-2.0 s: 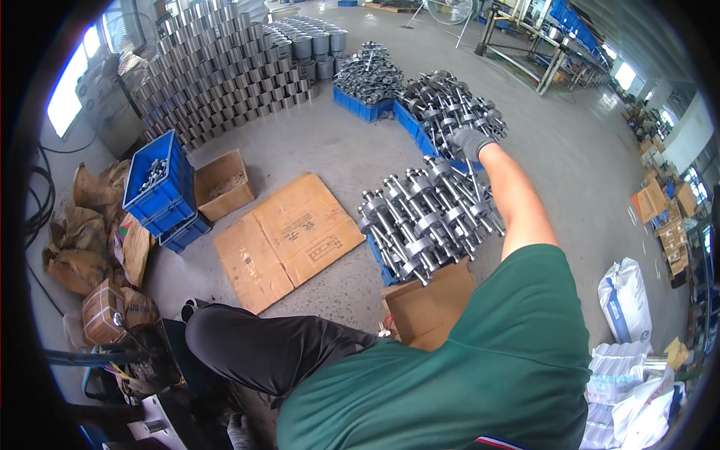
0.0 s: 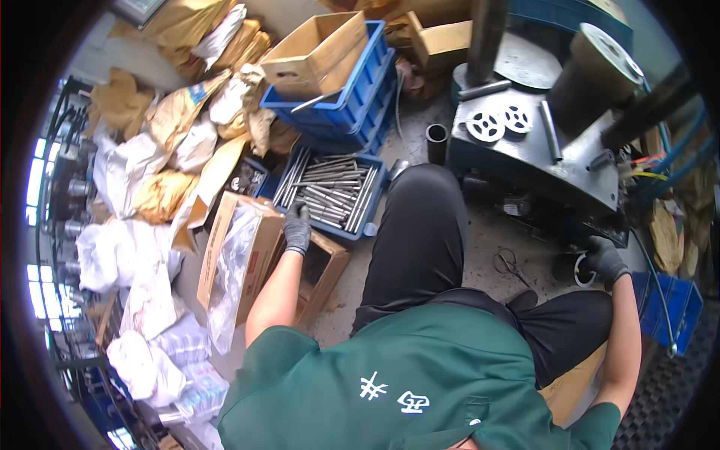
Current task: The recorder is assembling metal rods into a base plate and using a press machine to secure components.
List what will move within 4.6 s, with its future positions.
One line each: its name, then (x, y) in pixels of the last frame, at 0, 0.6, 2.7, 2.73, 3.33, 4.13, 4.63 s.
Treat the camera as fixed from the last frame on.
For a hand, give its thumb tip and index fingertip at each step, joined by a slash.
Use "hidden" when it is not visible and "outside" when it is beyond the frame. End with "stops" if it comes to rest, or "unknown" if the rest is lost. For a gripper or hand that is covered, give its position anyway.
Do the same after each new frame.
steel shaft rod: hidden hidden (490, 87) (504, 91) (527, 85) (547, 81) (548, 82)
left hand: (304, 208)/(303, 206) (336, 208)/(330, 200) (440, 30)/(449, 35) (465, 28)/(473, 34) (582, 188)/(587, 173) (521, 121)/(520, 101) (529, 130)/(523, 101)
right hand: (587, 262)/(583, 248) (588, 262)/(584, 256) (567, 223)/(580, 185) (568, 222)/(582, 183) (557, 192)/(561, 178) (543, 63)/(552, 67) (546, 62)/(548, 59)

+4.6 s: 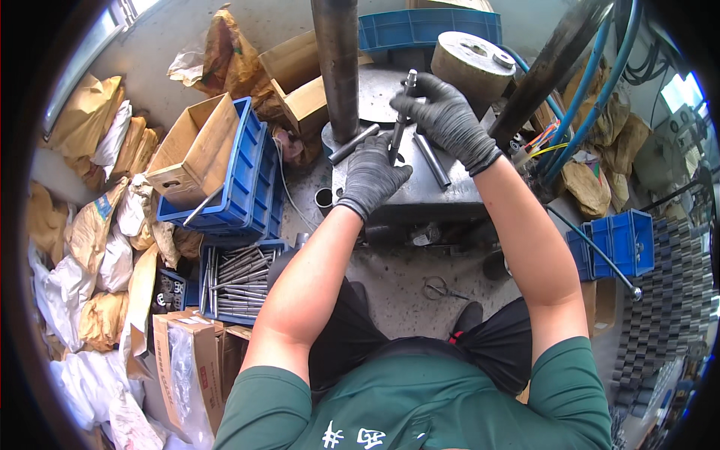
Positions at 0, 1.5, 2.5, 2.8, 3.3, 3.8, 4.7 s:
steel shaft rod: (402, 118) (455, 176) (480, 234) (483, 222) (475, 223) (468, 241) (452, 221)
round perforated metal disc: (396, 162) (404, 175) (463, 291) (468, 290) (461, 288) (461, 293) (466, 260)
small ring bearing: hidden (514, 147) (514, 147) (506, 154) (491, 166) (476, 208) (443, 197)
left hand: (402, 168)/(389, 141) (409, 183)/(414, 148) (484, 269)/(474, 278) (490, 259)/(482, 273) (481, 255)/(475, 268) (479, 265)/(476, 275) (463, 224)/(469, 238)
right hand: (393, 100)/(397, 93) (513, 180)/(503, 173) (509, 174)/(519, 154) (495, 173)/(499, 156) (493, 178)/(493, 166) (493, 210)/(491, 195) (488, 245)/(485, 235)

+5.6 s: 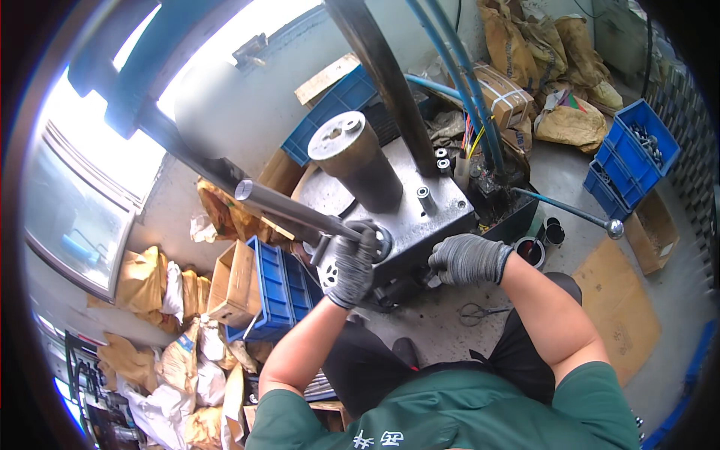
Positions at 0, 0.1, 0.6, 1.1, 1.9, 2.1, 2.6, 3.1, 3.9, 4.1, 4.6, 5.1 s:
steel shaft rod: (341, 229) (310, 208) (282, 113) (308, 103) (317, 92) (311, 91) stops
round perforated metal disc: (376, 242) (341, 214) (315, 146) (333, 127) (344, 117) (338, 122) stops
steel sleeve tube: (281, 205) (231, 193) (255, 83) (269, 61) (291, 45) (289, 45) (296, 46) (299, 49) (301, 55) (301, 59) (309, 65) (309, 67)
small ring bearing: (323, 223) (285, 202) (267, 96) (293, 87) (308, 76) stops
blue press lever with ball knob: (566, 207) (566, 207) (566, 207) (566, 207) (548, 201) (548, 214) (548, 226) (547, 225) (546, 224) (544, 223) (553, 153) (549, 224)
left hand: (372, 230)/(373, 229) (333, 200)/(336, 198) (308, 122)/(303, 123) (329, 113)/(328, 115) (337, 97)/(334, 97) (325, 99)/(323, 96) (327, 97)/(328, 97) (326, 96)/(327, 95) (326, 96)/(327, 96) (324, 96)/(326, 96) stops
right hand: (441, 277)/(440, 270) (436, 278)/(436, 273) (441, 276)/(439, 271) (442, 281)/(440, 276) (589, 233)/(581, 219) (581, 269)/(572, 253) (572, 277)/(580, 272) (570, 274)/(577, 269) (572, 275)/(579, 268) (575, 270)/(577, 263) (565, 76)/(560, 63) (581, 283)/(580, 279)

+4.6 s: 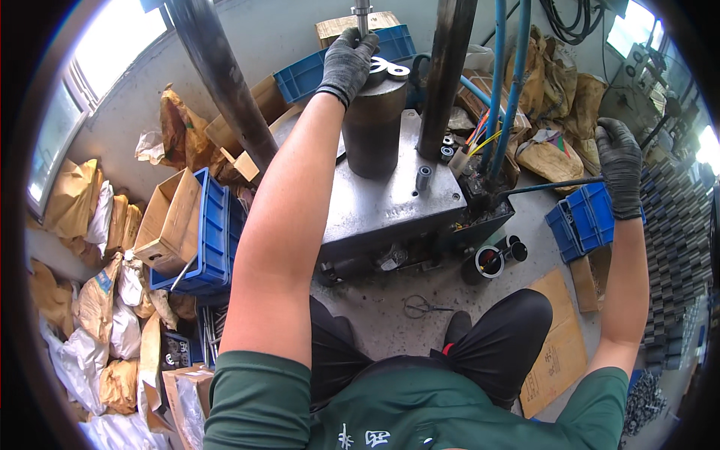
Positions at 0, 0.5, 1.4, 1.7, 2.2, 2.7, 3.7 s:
steel shaft rod: (363, 25) (361, 24) (361, 40) stops
small ring bearing: (362, 10) (359, 10) (359, 21) (358, 22) (359, 25) (360, 27) hidden
blue press lever with ball knob: (562, 184) (537, 242) (540, 239) (541, 240) (542, 239) (542, 239) (558, 173)
left hand: (375, 35)/(373, 38) (370, 32)/(371, 36) (359, 36)/(367, 37) (358, 39)/(367, 38) (358, 39)/(368, 40) (361, 41)/(368, 42) (372, 28)/(365, 34)
right hand: (605, 133)/(605, 122) (558, 301)/(557, 298) (561, 298)/(558, 291) (562, 298)/(556, 289) (565, 289)/(559, 282) (569, 284)/(561, 275) (580, 105)/(585, 90)

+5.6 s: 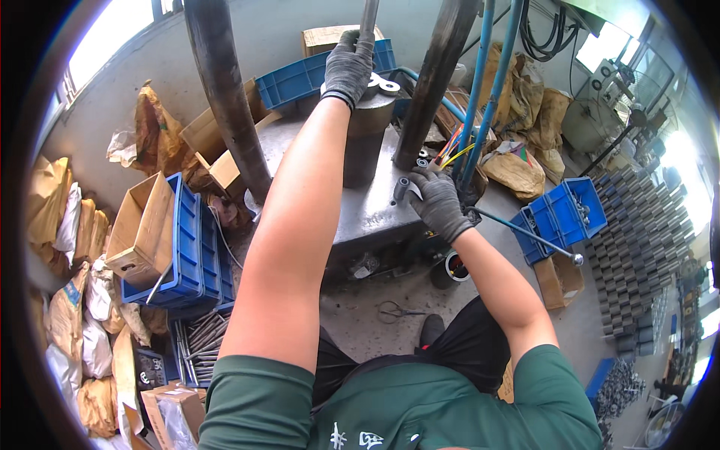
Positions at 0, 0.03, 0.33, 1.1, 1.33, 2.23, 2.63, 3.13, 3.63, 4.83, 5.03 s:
steel shaft rod: hidden hidden hidden hidden hidden (325, 40) (341, 41) (367, 47) (368, 67) (374, 75) (375, 74)
round perforated metal disc: (370, 82) (368, 82) (367, 83) (372, 84) (371, 83) (348, 57) (359, 56) (379, 60) (370, 56) (378, 53) (386, 53)
steel sleeve tube: (369, 19) (368, 19) (367, 20) (372, 17) (369, 10) (259, 6) outside outside outside outside outside
small ring bearing: hidden hidden hidden (415, 185) (407, 166) (366, 86) (375, 81) (391, 92) (378, 88) stops
blue press lever with ball knob: (528, 234) (528, 234) (528, 234) (528, 234) (528, 234) (528, 234) (528, 234) (528, 234) (525, 232) (519, 179) (525, 185)
left hand: (372, 32)/(367, 39) (372, 32)/(367, 39) (372, 32)/(367, 39) (373, 37)/(366, 41) (371, 36)/(363, 42) (300, 18)/(307, 28) (308, 9)/(323, 23) (348, 7)/(354, 24) (337, 3)/(343, 20) outside/(370, 13) outside/(384, 12)
right hand: (412, 193)/(413, 179) (408, 191)/(409, 177) (402, 191)/(403, 184) (404, 184)/(407, 178) (403, 126)/(405, 114) (366, 90)/(372, 75) (368, 89)/(379, 72) (390, 111)/(394, 96) (558, 250)/(562, 245) (542, 115)/(544, 121) (552, 124)/(553, 128)

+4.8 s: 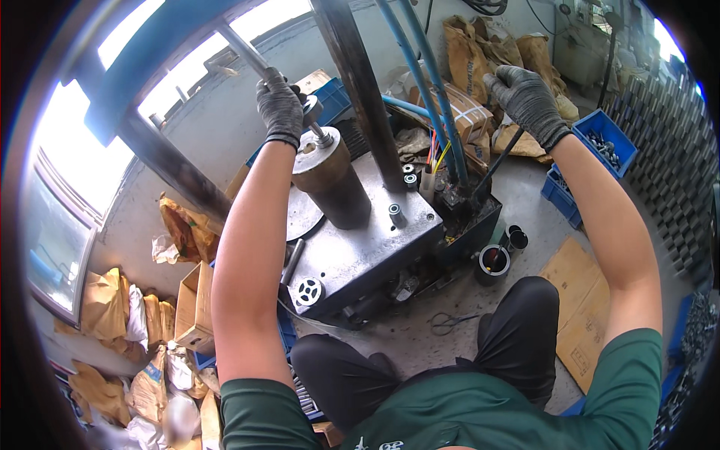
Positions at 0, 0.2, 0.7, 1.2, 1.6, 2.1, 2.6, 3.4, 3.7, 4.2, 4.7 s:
steel sleeve tube: (246, 52) (272, 35) (266, 46) (269, 43) (270, 40) (273, 42) (272, 47) (277, 50) (276, 46) stops
blue press lever with ball knob: (504, 154) (510, 158) (513, 200) (510, 213) (521, 229) (519, 222) (509, 211) (510, 213) (519, 224) stops
left hand: (270, 66)/(284, 81) (285, 53)/(297, 70) (279, 58)/(294, 74) (285, 57)/(296, 74) stops
right hand: (486, 79)/(496, 82) (499, 83)/(506, 85) (539, 186)/(539, 169) (553, 247)/(539, 238) (558, 284)/(558, 279) (558, 267)/(551, 263) (549, 225)/(537, 209) (556, 241)/(542, 229) (554, 273)/(550, 269) (553, 268)/(546, 261) (556, 262)/(549, 260)

